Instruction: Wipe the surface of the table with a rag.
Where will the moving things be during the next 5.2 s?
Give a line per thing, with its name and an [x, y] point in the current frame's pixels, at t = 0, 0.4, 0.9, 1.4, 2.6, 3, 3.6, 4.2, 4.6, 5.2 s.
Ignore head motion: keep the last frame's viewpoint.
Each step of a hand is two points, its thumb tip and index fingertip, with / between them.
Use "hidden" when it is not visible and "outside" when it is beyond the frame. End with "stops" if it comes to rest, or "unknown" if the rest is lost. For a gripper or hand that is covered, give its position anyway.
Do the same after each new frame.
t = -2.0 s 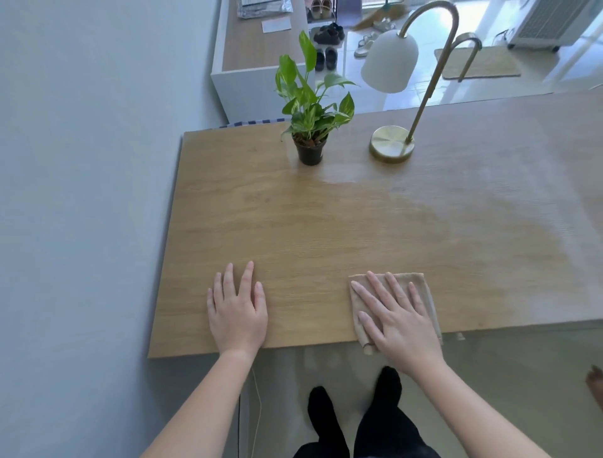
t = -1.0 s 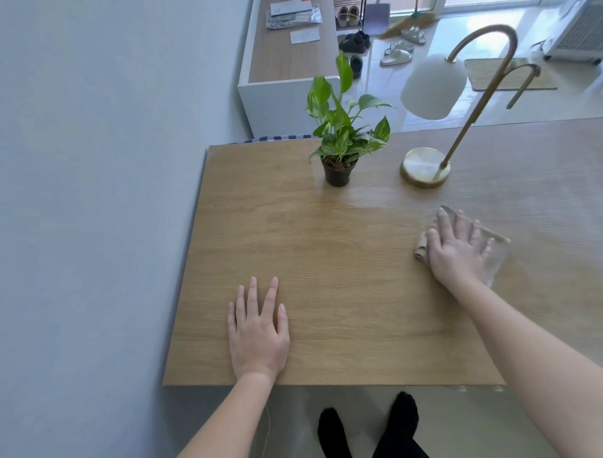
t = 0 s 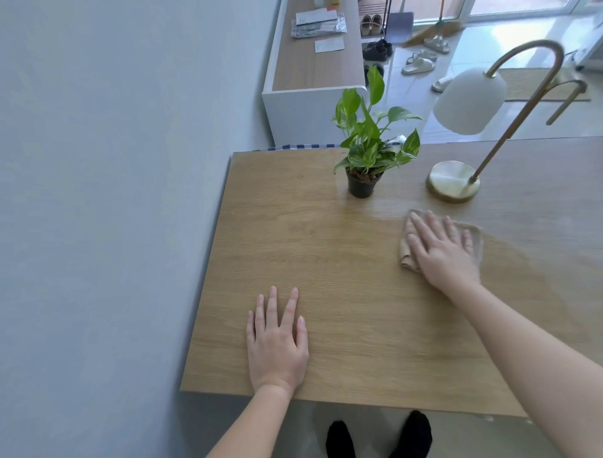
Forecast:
folded beige rag: [441, 246] [396, 243] [383, 244] [378, 239] [545, 251] [577, 280] outside [566, 402] outside outside
left hand: [307, 305]/[301, 276] [309, 300]/[302, 271] [305, 302]/[298, 272] [301, 314]/[295, 285] [419, 308]/[411, 278] [419, 308]/[411, 279] [420, 310]/[411, 282] [417, 313]/[409, 286] [450, 283]/[436, 256] [467, 268]/[443, 242]
right hand: [412, 234]/[414, 212] [369, 236]/[366, 215] [356, 240]/[353, 218] [350, 236]/[346, 216] [513, 245]/[503, 221] [541, 273]/[533, 246] [594, 363]/[587, 327] [526, 394]/[519, 357] outside outside

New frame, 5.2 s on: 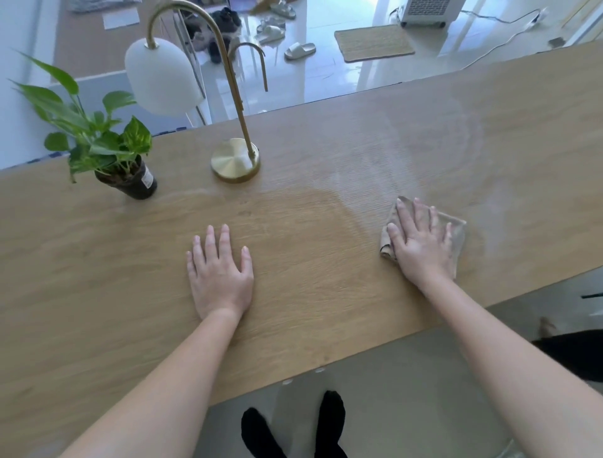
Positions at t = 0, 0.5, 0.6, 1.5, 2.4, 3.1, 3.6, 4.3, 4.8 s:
folded beige rag: [424, 237] [447, 239] [420, 228] [471, 264] [379, 199] [349, 195] [379, 215] [321, 109] [373, 174]
left hand: [242, 249]/[220, 228] [242, 248]/[221, 226] [242, 248]/[221, 227] [243, 247]/[221, 226] [243, 247]/[223, 225] [242, 246]/[222, 226] [245, 221]/[218, 207] stops
right hand: [390, 225]/[399, 203] [418, 225]/[425, 205] [387, 217]/[395, 196] [440, 263]/[437, 235] [347, 193]/[351, 171] [320, 193]/[319, 171] [352, 225]/[343, 199] [294, 103]/[295, 92] [347, 180]/[340, 156]

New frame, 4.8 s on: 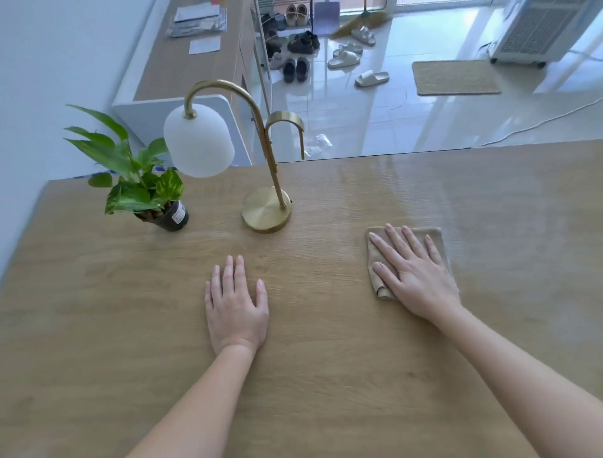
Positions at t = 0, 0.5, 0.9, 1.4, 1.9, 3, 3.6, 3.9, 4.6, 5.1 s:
folded beige rag: [409, 263] [446, 273] [426, 178] [432, 194] [484, 303] [425, 216] [415, 208] [402, 171] [459, 273] [373, 235]
right hand: [377, 262]/[375, 233] [413, 270]/[411, 239] [397, 174]/[399, 154] [405, 192]/[402, 171] [452, 302]/[447, 269] [394, 212]/[395, 188] [392, 199]/[386, 180] [378, 164]/[380, 148] [429, 267]/[428, 239] [343, 229]/[345, 204]

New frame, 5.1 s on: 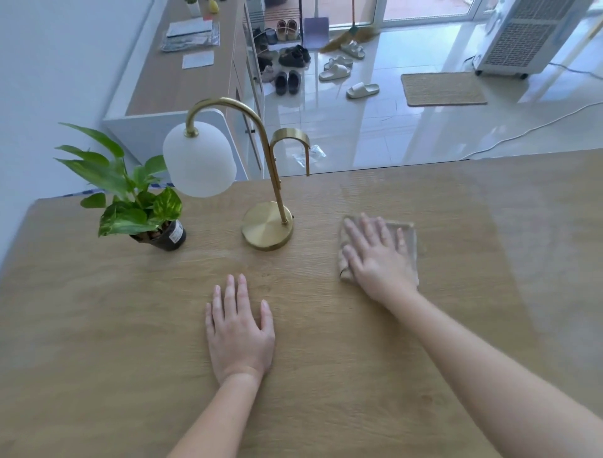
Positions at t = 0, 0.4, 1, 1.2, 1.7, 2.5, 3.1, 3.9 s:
folded beige rag: [379, 250] [364, 258] [353, 255] [374, 234] [415, 190] [412, 202] [385, 205] [349, 286]
right hand: [348, 245]/[349, 219] [338, 254]/[332, 229] [327, 252]/[320, 226] [353, 227]/[344, 206] [392, 180]/[393, 165] [388, 196]/[383, 177] [360, 195]/[360, 177] [327, 285]/[314, 261]

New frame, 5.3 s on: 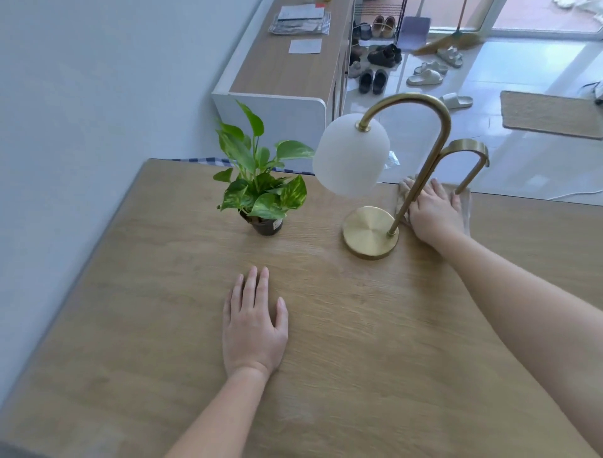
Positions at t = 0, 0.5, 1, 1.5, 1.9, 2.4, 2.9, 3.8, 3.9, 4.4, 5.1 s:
folded beige rag: [434, 209] [462, 262] [501, 327] [412, 341] [353, 317] [353, 322] [283, 311] [334, 362] [272, 372] outside [385, 413]
left hand: [278, 300]/[261, 271] [278, 300]/[260, 271] [277, 301]/[259, 272] [269, 306]/[259, 277] [159, 312]/[149, 288] [158, 312]/[148, 285] [158, 310]/[149, 284] [94, 367]/[80, 340] stops
right hand: [411, 194]/[408, 180] [435, 249]/[427, 227] [474, 313]/[464, 285] [389, 323]/[384, 292] [329, 292]/[343, 265] [331, 290]/[349, 265] [261, 300]/[263, 272] [298, 333]/[321, 304] [239, 353]/[255, 316] [362, 420]/[382, 384] [345, 372]/[367, 340]

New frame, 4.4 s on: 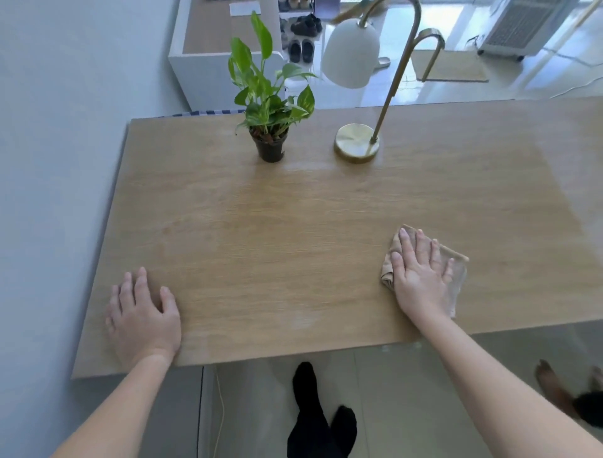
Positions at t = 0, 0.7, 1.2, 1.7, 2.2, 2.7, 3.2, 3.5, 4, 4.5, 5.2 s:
folded beige rag: [425, 270] [406, 246] [449, 299] [341, 303] [289, 310] [300, 266] [280, 216] [197, 266] [172, 252] [173, 239] [187, 326]
left hand: [160, 291]/[138, 274] [161, 291]/[137, 274] [162, 290]/[137, 273] [160, 290]/[135, 273] [159, 293]/[134, 275] [160, 292]/[135, 273] [128, 292]/[115, 267] [126, 293]/[115, 268] [126, 293]/[116, 268] [124, 292]/[115, 267] [118, 295]/[112, 270]
right hand: [393, 253]/[399, 231] [373, 229]/[381, 208] [421, 295]/[421, 264] [312, 294]/[322, 262] [257, 313]/[259, 280] [270, 257]/[278, 230] [251, 205]/[261, 185] [166, 274]/[161, 248] [138, 260]/[136, 236] [137, 240]/[145, 214] [149, 331]/[154, 294]

